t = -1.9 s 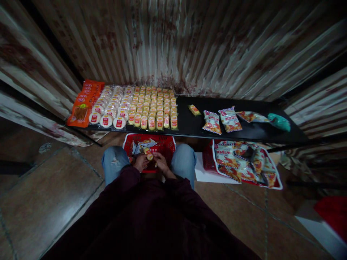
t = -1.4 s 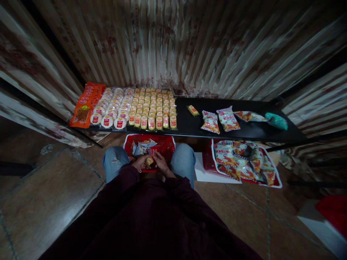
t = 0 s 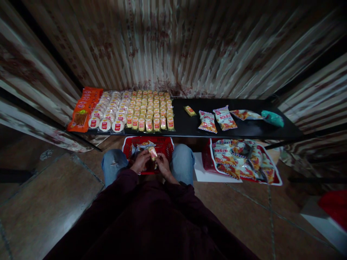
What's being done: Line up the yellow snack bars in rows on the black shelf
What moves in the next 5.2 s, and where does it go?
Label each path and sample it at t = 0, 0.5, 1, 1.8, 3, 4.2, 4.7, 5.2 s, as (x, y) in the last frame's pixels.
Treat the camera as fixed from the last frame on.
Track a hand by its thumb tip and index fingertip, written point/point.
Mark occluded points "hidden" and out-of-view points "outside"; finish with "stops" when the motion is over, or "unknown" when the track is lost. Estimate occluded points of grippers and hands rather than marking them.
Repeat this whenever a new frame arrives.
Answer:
yellow snack bar with red label: (153, 153) (155, 150) (160, 144) (166, 130) (165, 126) (164, 120) stops
left hand: (152, 154)/(151, 152) (155, 151)/(154, 149) (159, 148)/(157, 142) (165, 142)/(165, 131) (161, 137)/(164, 128) (164, 132)/(168, 124) stops
right hand: (156, 158)/(156, 156) (157, 156)/(158, 150) (162, 149)/(162, 144) (167, 134)/(168, 130) (168, 131)/(168, 129) (171, 119)/(172, 113) (170, 119)/(169, 115) (171, 118)/(173, 112)

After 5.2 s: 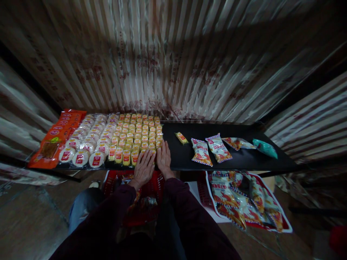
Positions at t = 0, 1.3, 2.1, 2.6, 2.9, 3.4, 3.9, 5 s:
yellow snack bar with red label: (152, 148) (152, 147) (152, 148) (152, 147) (152, 148) (152, 152) (152, 155) (152, 155)
yellow snack bar with red label: (182, 138) (182, 138) (182, 138) (182, 138) (182, 138) (182, 138) (181, 138) (173, 166)
left hand: (153, 165)/(155, 154) (152, 163)/(154, 153) (153, 163)/(155, 152) (154, 164)/(155, 153) (153, 165)/(156, 154) (158, 169)/(162, 158) (161, 175)/(168, 166) (160, 186)/(167, 174)
right hand: (160, 149)/(162, 141) (159, 148)/(161, 141) (159, 151)/(162, 143) (160, 151)/(164, 143) (161, 151)/(165, 143) (168, 149)/(167, 144) (176, 145)/(179, 136) (167, 170)/(169, 162)

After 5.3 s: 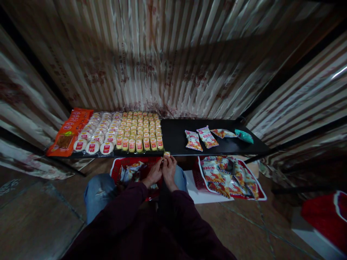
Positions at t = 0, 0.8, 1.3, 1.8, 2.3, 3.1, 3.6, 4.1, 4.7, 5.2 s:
yellow snack bar with red label: (166, 156) (150, 166) (147, 168) (142, 165) (133, 161) (125, 154) (123, 152) (124, 152) (126, 153) (131, 153)
left hand: (162, 167)/(166, 158) (149, 173)/(149, 166) (145, 174)/(145, 167) (140, 170)/(141, 166) (131, 167)/(132, 163) (126, 159)/(124, 156) (127, 157)/(122, 153) (127, 157)/(122, 152) (129, 157)/(125, 152) (133, 157)/(129, 152)
right hand: (166, 160)/(164, 157) (152, 171)/(153, 165) (149, 172)/(150, 166) (145, 170)/(145, 164) (135, 166)/(136, 161) (129, 159)/(130, 155) (127, 158)/(128, 154) (127, 157)/(128, 153) (133, 160)/(130, 154) (139, 160)/(135, 154)

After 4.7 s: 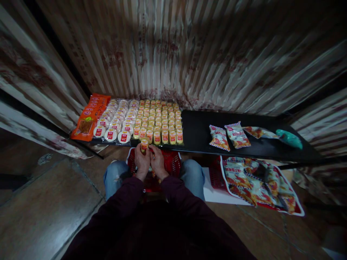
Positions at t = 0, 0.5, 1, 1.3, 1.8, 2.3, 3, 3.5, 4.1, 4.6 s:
yellow snack bar with red label: (144, 146) (149, 146) (145, 144) (136, 138) (135, 135) (136, 134) (137, 131) stops
left hand: (147, 149)/(143, 144) (151, 150)/(147, 145) (147, 148)/(142, 142) (139, 142)/(134, 136) (138, 139)/(133, 133) (139, 138)/(134, 131) (146, 138)/(138, 130) stops
right hand: (151, 153)/(148, 147) (157, 154)/(153, 147) (153, 152)/(149, 145) (156, 148)/(152, 140) (162, 149)/(158, 142) (169, 145)/(167, 138) (168, 137)/(175, 129) stops

